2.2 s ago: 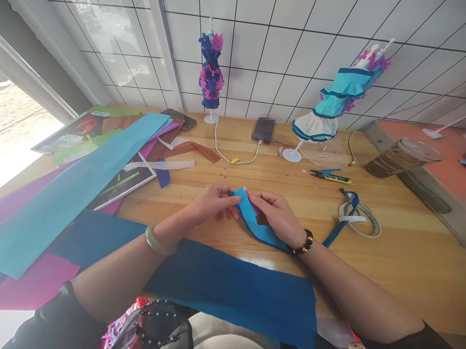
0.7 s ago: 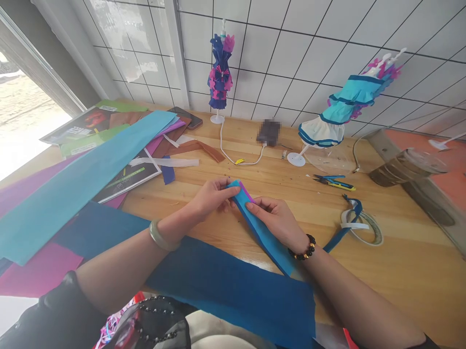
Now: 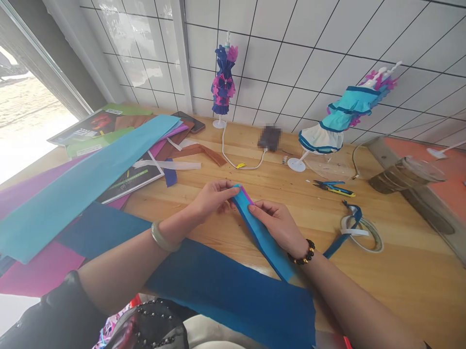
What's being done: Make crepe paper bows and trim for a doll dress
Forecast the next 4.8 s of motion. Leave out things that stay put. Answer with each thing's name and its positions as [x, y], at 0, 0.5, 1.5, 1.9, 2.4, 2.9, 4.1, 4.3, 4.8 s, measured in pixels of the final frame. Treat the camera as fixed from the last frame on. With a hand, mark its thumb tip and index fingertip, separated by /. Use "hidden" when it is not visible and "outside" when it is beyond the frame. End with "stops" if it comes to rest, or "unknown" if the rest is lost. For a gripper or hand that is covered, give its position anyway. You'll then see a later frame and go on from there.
short turquoise crepe piece with pink edge: [241, 195] [240, 196] [242, 192] [233, 183] [229, 179] [230, 180] [234, 188] [228, 183] [219, 175]
long turquoise crepe strip with dark blue edge: [269, 245] [270, 246] [267, 246] [252, 238] [251, 231] [252, 229] [260, 241] [258, 230] [249, 217]
left hand: [240, 188]/[239, 195] [245, 197]/[240, 200] [248, 200]/[247, 205] [240, 188]/[241, 192] [236, 184]/[237, 187] [237, 185]/[239, 187] [244, 196]/[244, 196] [239, 190]/[238, 190] [231, 180]/[230, 180]
right hand: [250, 208]/[247, 214] [248, 208]/[247, 216] [251, 206]/[245, 211] [246, 211]/[241, 214] [245, 211]/[240, 211] [246, 210]/[242, 217] [252, 206]/[244, 208] [265, 199]/[257, 197] [348, 194]/[340, 186]

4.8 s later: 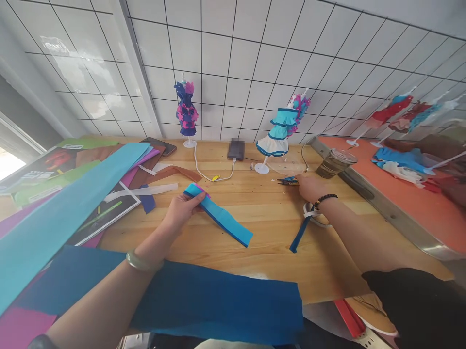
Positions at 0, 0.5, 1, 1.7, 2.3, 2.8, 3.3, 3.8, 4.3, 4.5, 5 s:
short turquoise crepe piece with pink edge: [195, 192] [191, 191] [196, 193] [202, 202] [202, 201] [200, 196] [193, 191] stops
long turquoise crepe strip with dark blue edge: [229, 223] [224, 219] [221, 226] [227, 236] [225, 236] [225, 234] [217, 229] [212, 229] stops
yellow and black thread snips: [292, 182] [284, 184] [252, 196] [257, 178] [249, 190] [255, 198] [232, 200] [202, 201] stops
thin dark blue crepe strip: [288, 179] [282, 181] [240, 202] [212, 199] [222, 200] [237, 204] stops
left hand: [206, 194]/[207, 194] [203, 192]/[203, 193] [204, 196]/[207, 196] [210, 209]/[212, 206] [211, 206]/[216, 203] [209, 201]/[211, 201] [203, 194]/[205, 193] [202, 194]/[203, 194] stops
right hand: [303, 185]/[297, 180] [289, 189]/[283, 190] [253, 204]/[253, 206] [245, 185]/[248, 190] [239, 196]/[238, 196] [255, 201]/[258, 202] unknown

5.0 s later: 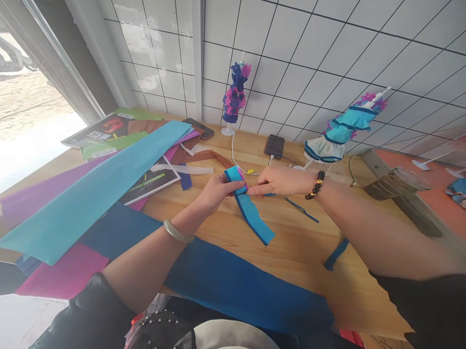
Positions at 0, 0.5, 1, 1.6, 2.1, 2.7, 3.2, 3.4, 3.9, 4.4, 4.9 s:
short turquoise crepe piece with pink edge: [235, 176] [232, 177] [234, 176] [234, 177] [234, 177] [232, 178] [232, 180] [230, 176] [253, 206] [256, 213] [258, 216]
long turquoise crepe strip with dark blue edge: [256, 219] [252, 220] [253, 220] [252, 222] [252, 222] [273, 217] stops
yellow and black thread snips: [250, 192] [254, 195] [249, 193] [244, 192] [244, 193] [256, 198] [305, 208] [297, 220] [306, 222] [317, 224] [317, 224]
left hand: [245, 183]/[243, 186] [241, 179]/[240, 180] [244, 181]/[243, 183] [245, 182]/[244, 186] [244, 182]/[243, 185] [241, 179]/[238, 180] [241, 182]/[239, 183] [239, 179]/[236, 181] [261, 214]/[260, 216] [259, 223]/[255, 227] [259, 228]/[257, 232]
right hand: [247, 193]/[269, 199] [253, 196]/[273, 202] [248, 193]/[256, 204] [241, 195]/[255, 204] [241, 195]/[256, 205] [256, 200]/[274, 211] [309, 214]/[306, 207] [298, 225]/[296, 220] [277, 208]/[271, 195] [270, 203]/[264, 193] [264, 213]/[259, 198]

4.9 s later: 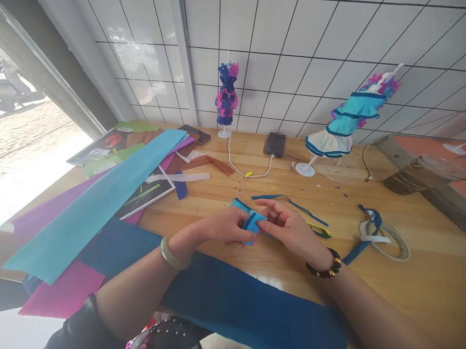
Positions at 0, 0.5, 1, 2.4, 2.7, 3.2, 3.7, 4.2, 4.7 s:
short turquoise crepe piece with pink edge: [253, 225] [262, 207] [251, 208] [241, 195] [251, 207] [254, 213] [255, 210] stops
left hand: [255, 238]/[253, 242] [259, 225]/[260, 217] [256, 219]/[258, 210] [250, 202]/[248, 191] [256, 219]/[255, 193] [259, 222]/[261, 209] [255, 218]/[255, 198] [256, 214]/[254, 197] [256, 214]/[254, 196]
right hand: [259, 222]/[254, 205] [271, 205]/[272, 193] [273, 201]/[267, 197] [281, 198]/[274, 197] [266, 211]/[263, 197] [263, 212]/[259, 200] [267, 206]/[264, 197] stops

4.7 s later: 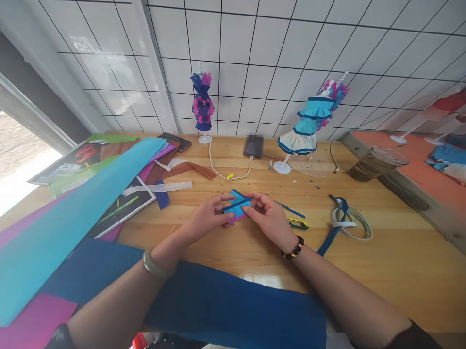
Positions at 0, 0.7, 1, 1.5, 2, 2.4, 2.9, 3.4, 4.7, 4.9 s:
short turquoise crepe piece with pink edge: [236, 210] [237, 210] [237, 210] [237, 210] [237, 211] [237, 210] [234, 220] [232, 215] [227, 205] [229, 205]
left hand: [236, 215]/[235, 198] [236, 214]/[235, 196] [237, 215]/[235, 196] [236, 213]/[234, 195] [236, 213]/[234, 196] [236, 215]/[236, 203] [238, 225]/[241, 204] [236, 217]/[236, 198] [232, 207]/[229, 198] [234, 208]/[230, 199]
right hand: [244, 208]/[244, 197] [243, 207]/[245, 197] [246, 206]/[245, 198] [244, 208]/[245, 197] [244, 207]/[244, 195] [246, 207]/[247, 195] [242, 215]/[238, 199] [242, 211]/[241, 197] [236, 220]/[233, 215] [235, 220]/[229, 216]

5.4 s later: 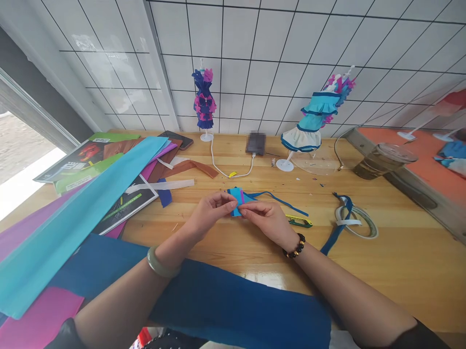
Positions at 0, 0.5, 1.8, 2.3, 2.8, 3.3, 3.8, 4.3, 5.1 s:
short turquoise crepe piece with pink edge: [236, 203] [233, 206] [240, 216] stops
right hand: [241, 212]/[237, 212] [240, 216]/[239, 216] [244, 208]/[244, 204] [244, 209]/[241, 206] [245, 208]/[239, 203] [248, 207]/[240, 206] [248, 206]/[241, 206] [246, 208]/[241, 197] [249, 207]/[243, 207]

